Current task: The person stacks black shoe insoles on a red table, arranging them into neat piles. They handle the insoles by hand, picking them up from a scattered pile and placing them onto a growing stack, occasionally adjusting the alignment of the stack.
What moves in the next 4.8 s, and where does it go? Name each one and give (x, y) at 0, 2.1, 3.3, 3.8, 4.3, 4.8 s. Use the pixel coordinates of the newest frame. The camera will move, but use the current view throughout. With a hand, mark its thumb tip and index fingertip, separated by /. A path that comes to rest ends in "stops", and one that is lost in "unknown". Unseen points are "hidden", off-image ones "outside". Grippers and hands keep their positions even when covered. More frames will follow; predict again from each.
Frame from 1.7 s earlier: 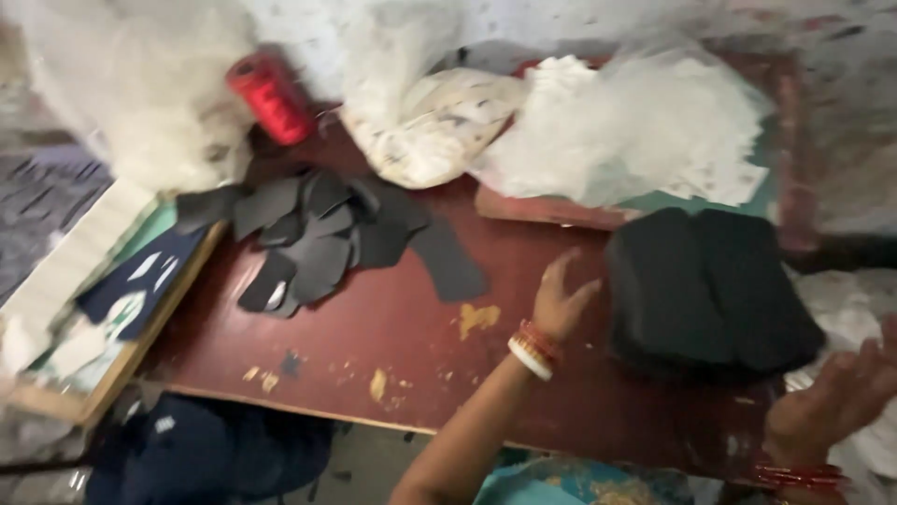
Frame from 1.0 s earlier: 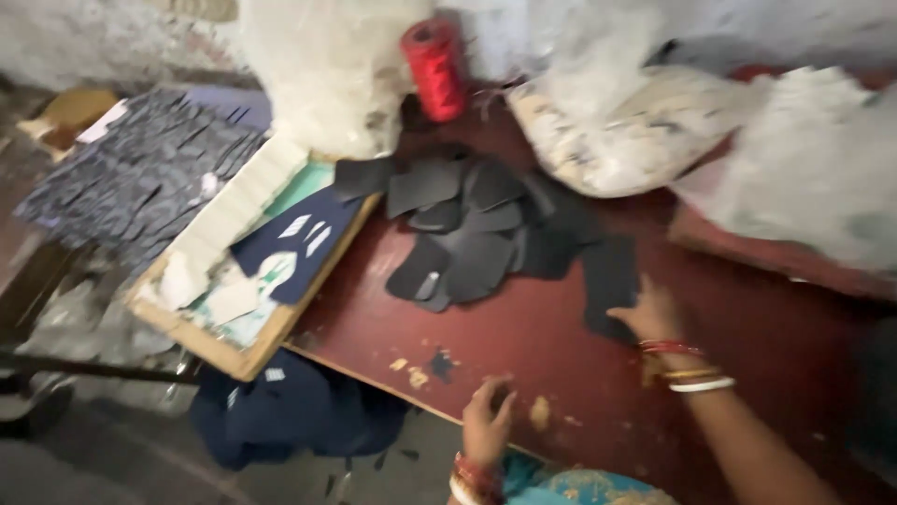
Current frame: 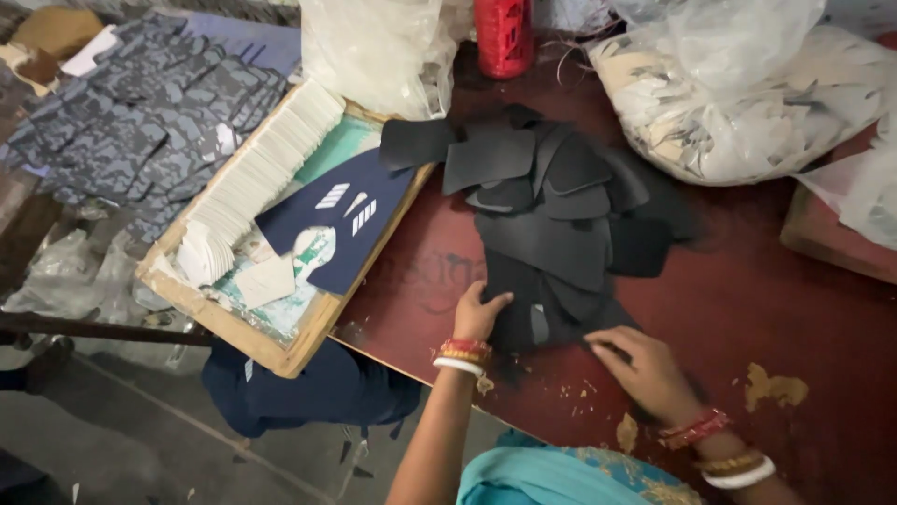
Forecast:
black insole: (611, 323) hidden (624, 378) (577, 363) (630, 366) (752, 406)
dark grey insole: (547, 245) hidden (527, 272) (537, 292) stops
black insole: (516, 302) hidden (501, 354) stops
left hand: (510, 297)/(498, 286) (391, 324)/(386, 322) (473, 363)/(465, 347) (536, 358)/(528, 360) (610, 373)/(607, 389) (701, 407)/(704, 391)
right hand: (598, 348)/(593, 338) (530, 290)/(525, 282) (552, 298)/(563, 260) (580, 340)/(585, 325) (670, 378)/(684, 357) (799, 423)/(782, 397)

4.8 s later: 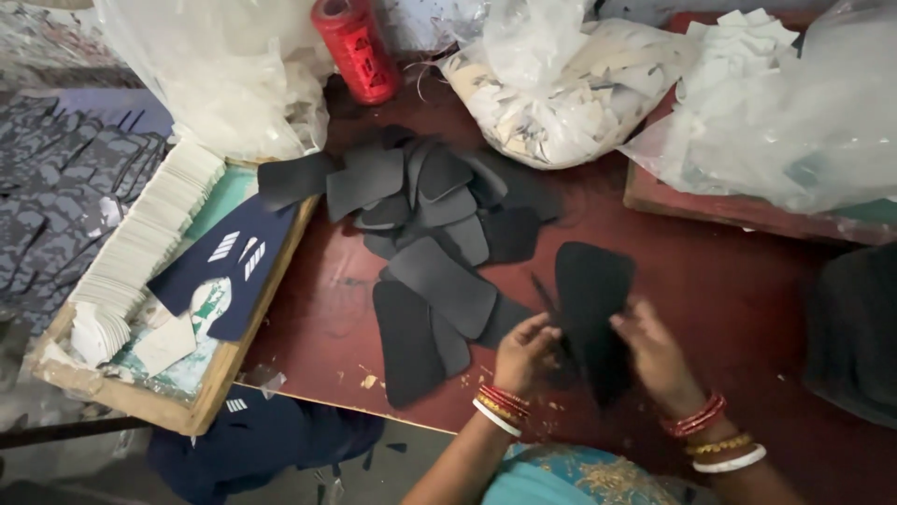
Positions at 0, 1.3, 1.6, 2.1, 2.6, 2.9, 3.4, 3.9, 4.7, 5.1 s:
black insole: (594, 316) (682, 300) (682, 300) hidden hidden hidden hidden hidden hidden hidden
black insole: (549, 325) (620, 300) (620, 300) (620, 300) (620, 300) (620, 300) (620, 300) hidden hidden hidden
black insole: (507, 323) (550, 348) (588, 346) (694, 266) (708, 283) stops
dark grey insole: (443, 285) (443, 285) (443, 285) (440, 277) (452, 275) (506, 323) (569, 319) (615, 314) (645, 275) (645, 275)
black insole: hidden hidden hidden hidden hidden hidden hidden (538, 314) (544, 333) (549, 333)
left hand: (549, 327)/(554, 313) (512, 362)/(501, 347) (544, 346)/(540, 346) (461, 303)/(415, 288) (463, 316)/(432, 295) (497, 324)/(506, 315) (562, 340)/(574, 342) (553, 339)/(560, 324) (539, 340)/(553, 345) (549, 342)/(564, 356)
right hand: (621, 316)/(611, 300) (575, 363)/(571, 340) (616, 365)/(628, 343) (675, 290)/(685, 266) (463, 275)/(478, 260) (529, 318)/(522, 321) (597, 335)/(614, 308) (633, 332)/(632, 304) (664, 317)/(676, 306) (628, 333)/(641, 329)

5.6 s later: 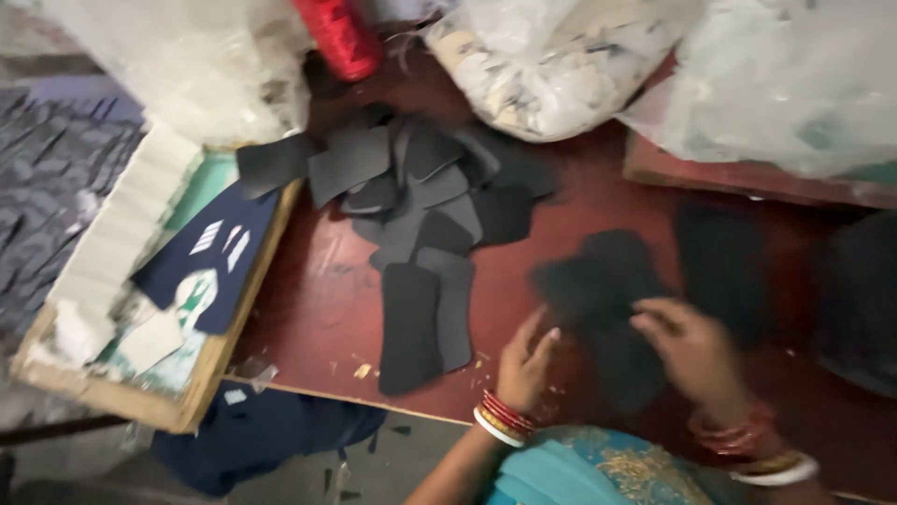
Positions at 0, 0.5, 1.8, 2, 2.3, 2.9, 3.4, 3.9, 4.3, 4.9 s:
black insole: (603, 330) (635, 307) hidden hidden hidden hidden hidden hidden hidden hidden
black insole: (409, 330) (400, 308) (637, 276) (735, 268) (728, 277) (728, 277) (728, 277) hidden hidden hidden
dark grey insole: (451, 306) (451, 306) (520, 318) (527, 321) (581, 343) (630, 290) (630, 290) (630, 290) (630, 290) hidden
dark grey insole: hidden hidden (456, 267) (461, 274) (475, 304) (480, 290) (544, 333) (723, 264) (729, 285) (729, 285)
black insole: hidden hidden hidden hidden hidden hidden (486, 282) (538, 317) (551, 312) (628, 289)
black insole with white sticker: hidden (437, 266) (437, 266) (437, 266) (437, 266) (437, 266) (437, 266) (437, 266) (437, 266) (488, 282)
left hand: (553, 333)/(545, 310) (411, 328)/(372, 291) (499, 309)/(512, 301) (512, 325)/(523, 306) (565, 336)/(573, 320) (475, 281)/(449, 269) (525, 307)/(516, 302) (498, 294)/(473, 274) (533, 302)/(529, 297) (486, 293)/(475, 280)
right hand: (639, 322)/(640, 309) (680, 274)/(693, 251) (661, 273)/(665, 252) (761, 259)/(770, 241) (607, 346)/(614, 319) (591, 320)/(588, 298) (551, 321)/(554, 287) (682, 293)/(698, 253) (578, 344)/(570, 308) (596, 313)/(605, 277)

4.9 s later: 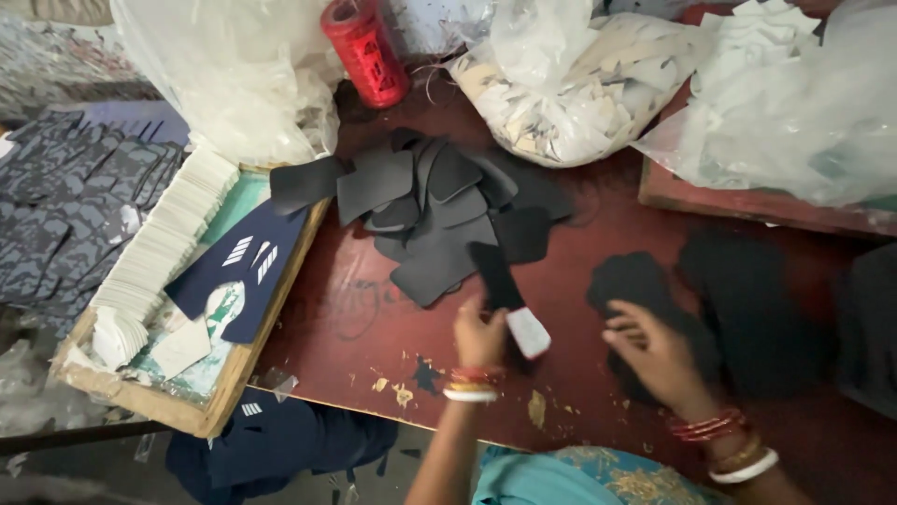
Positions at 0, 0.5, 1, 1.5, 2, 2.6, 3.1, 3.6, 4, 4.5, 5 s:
black insole with white sticker: (507, 297) (623, 321) (633, 329) (633, 329) (633, 329) (633, 329) (633, 329) (633, 329) hidden hidden hidden
dark grey insole: (440, 262) (440, 262) (450, 261) (465, 280) (471, 291) (471, 291) (473, 290) (508, 312) (566, 334) (647, 325) (646, 295)
black insole: (521, 234) (521, 234) (521, 234) (521, 234) (544, 281) (589, 330) (742, 313) stops
black insole: hidden hidden hidden hidden (482, 363) (482, 363) (492, 355) (512, 363) (556, 377) (567, 369) (615, 373)
left hand: (503, 312)/(493, 299) (548, 330)/(551, 316) (453, 272)/(437, 250) (500, 337)/(486, 322) (557, 312)/(538, 280) (570, 330)/(576, 315) (477, 303)/(434, 301) (504, 317)/(496, 302) (568, 363)/(570, 352) (533, 353)/(552, 342) (562, 359)/(587, 362)
right hand: (612, 334)/(622, 299) (645, 335)/(642, 311) (679, 327)/(720, 283) (609, 344)/(609, 317) (749, 329)/(785, 278) (625, 353)/(619, 329) (699, 328)/(709, 294) (588, 343)/(589, 315) (587, 342)/(600, 348) (660, 340)/(684, 305) (636, 354)/(637, 340)

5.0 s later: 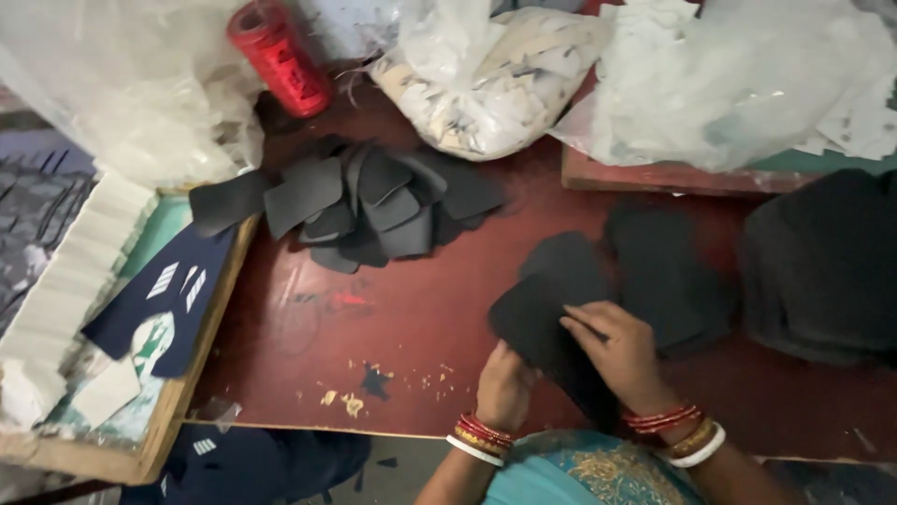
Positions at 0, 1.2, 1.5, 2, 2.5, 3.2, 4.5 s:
black insole: (554, 344) (576, 291) (576, 291) (576, 291) (576, 291) hidden hidden
bunch of black insoles: (465, 189) (465, 189) (466, 169) (459, 241) (474, 334) (475, 330) (479, 319)
left hand: (507, 340)/(531, 339) (477, 227)/(475, 195) (485, 192)/(478, 168) (461, 293)/(469, 262) (466, 375)/(439, 338) (477, 339)/(507, 327) (487, 339)/(495, 315)
right hand: (569, 323)/(569, 310) (638, 293)/(653, 259) (648, 307)/(648, 290) (585, 331)/(579, 321) (489, 342)/(479, 325) (517, 313)/(535, 313) (540, 321)/(553, 310)

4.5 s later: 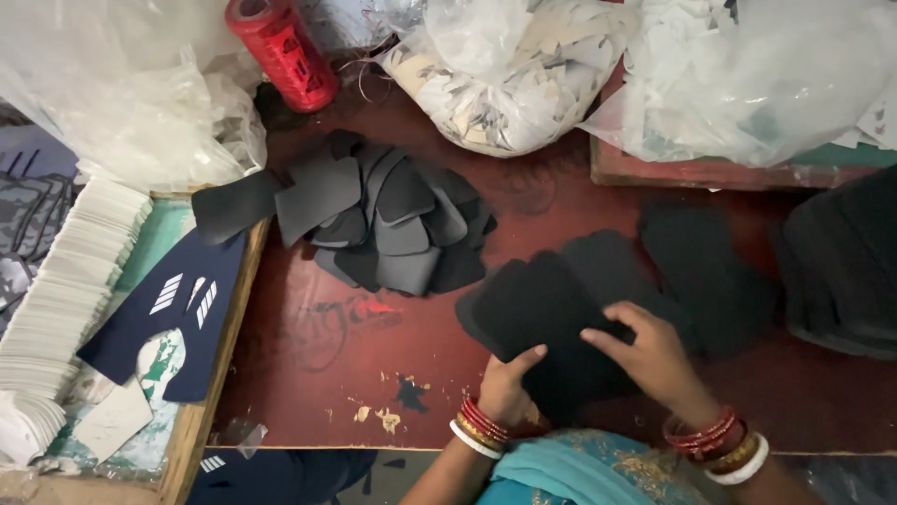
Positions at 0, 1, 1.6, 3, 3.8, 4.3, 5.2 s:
bunch of black insoles: (540, 334) (557, 329) (543, 329) (543, 334) (540, 338) (565, 331) (547, 328)
left hand: (538, 351)/(537, 323) (546, 339)/(570, 332) (539, 331)/(566, 326) (545, 339)/(561, 334) (510, 321)/(550, 314) (546, 325)/(561, 307) (526, 321)/(524, 299)
right hand: (594, 331)/(603, 317) (610, 332)/(618, 307) (582, 331)/(587, 309) (575, 323)/(581, 290) (570, 338)/(565, 301) (597, 326)/(606, 289) (724, 266)/(756, 227)

